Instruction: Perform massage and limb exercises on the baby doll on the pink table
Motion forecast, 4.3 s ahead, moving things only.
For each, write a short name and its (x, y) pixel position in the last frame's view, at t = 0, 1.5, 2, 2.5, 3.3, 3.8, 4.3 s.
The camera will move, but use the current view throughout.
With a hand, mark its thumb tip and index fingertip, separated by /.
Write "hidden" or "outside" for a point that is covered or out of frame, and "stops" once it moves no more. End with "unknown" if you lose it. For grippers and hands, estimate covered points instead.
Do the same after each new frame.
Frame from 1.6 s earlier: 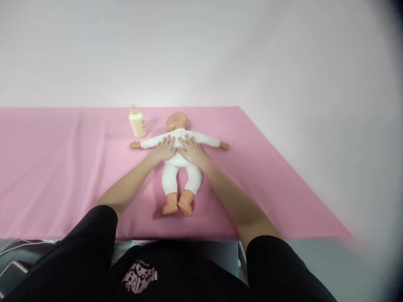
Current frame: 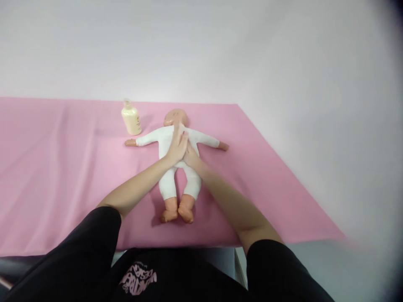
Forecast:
left hand: (187, 134)/(187, 121) (183, 147)/(186, 141) (178, 145)/(184, 147) (175, 140)/(176, 130) (170, 137)/(168, 129) (162, 134)/(160, 134) (164, 136)/(162, 133)

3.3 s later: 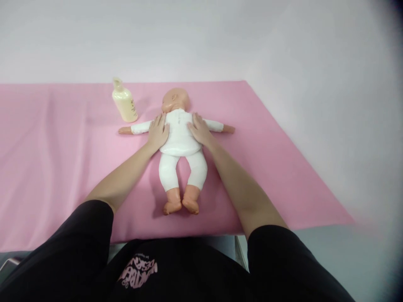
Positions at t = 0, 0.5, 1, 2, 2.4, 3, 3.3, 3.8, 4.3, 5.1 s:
left hand: (168, 123)/(166, 114) (159, 120)/(158, 120) (162, 122)/(160, 118) (180, 139)/(187, 127) (187, 146)/(190, 144) (188, 156)/(204, 150) (190, 142)/(196, 142) (169, 124)/(166, 114) (161, 124)/(157, 121) (184, 148)/(179, 152)
right hand: (187, 123)/(191, 113) (201, 119)/(202, 117) (172, 135)/(172, 118) (173, 138)/(167, 149) (195, 112)/(177, 126) (183, 121)/(179, 112) (182, 128)/(177, 117) (197, 121)/(197, 115) (199, 121)/(199, 116) unknown

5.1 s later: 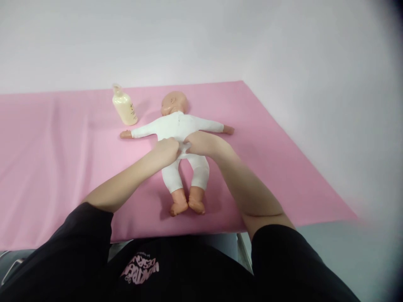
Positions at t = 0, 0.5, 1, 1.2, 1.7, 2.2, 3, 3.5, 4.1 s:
left hand: (182, 148)/(178, 153) (174, 150)/(178, 146) (175, 145)/(173, 149) (176, 143)/(177, 139) (176, 140)/(177, 141) (176, 136)/(176, 134) (176, 132)/(178, 132) (174, 130)/(175, 126) (173, 128)/(176, 126)

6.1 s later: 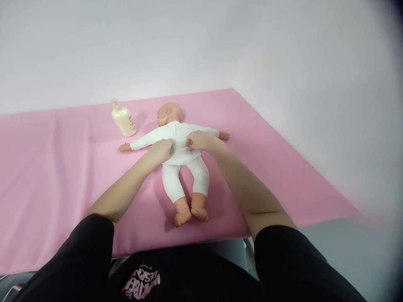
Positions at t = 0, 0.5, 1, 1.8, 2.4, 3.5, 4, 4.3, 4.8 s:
left hand: (167, 152)/(171, 150) (167, 146)/(169, 142) (167, 141)/(170, 143) (167, 137)/(168, 134) (168, 137)/(168, 130) (165, 162)/(165, 160) (161, 154)/(164, 146) (161, 149)/(164, 147) (159, 143)/(162, 138)
right hand: (192, 149)/(187, 148) (190, 141)/(184, 139) (188, 137)/(184, 139) (187, 135)/(180, 131) (183, 135)/(178, 128) unknown

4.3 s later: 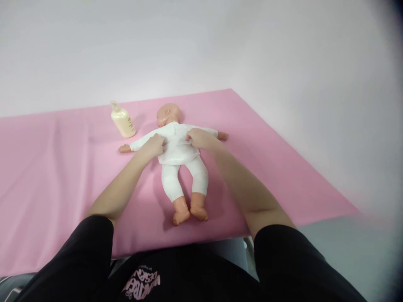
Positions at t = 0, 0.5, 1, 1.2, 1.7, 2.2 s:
left hand: (160, 150)/(163, 147) (158, 144)/(161, 139) (158, 141)/(163, 140) (158, 142)/(162, 136) (173, 154)/(172, 151) (170, 154)/(174, 149)
right hand: (193, 142)/(187, 142) (192, 136)/(185, 133) (190, 135)/(184, 135) (190, 136)/(183, 132) (188, 150)/(185, 146) (185, 151)/(182, 148)

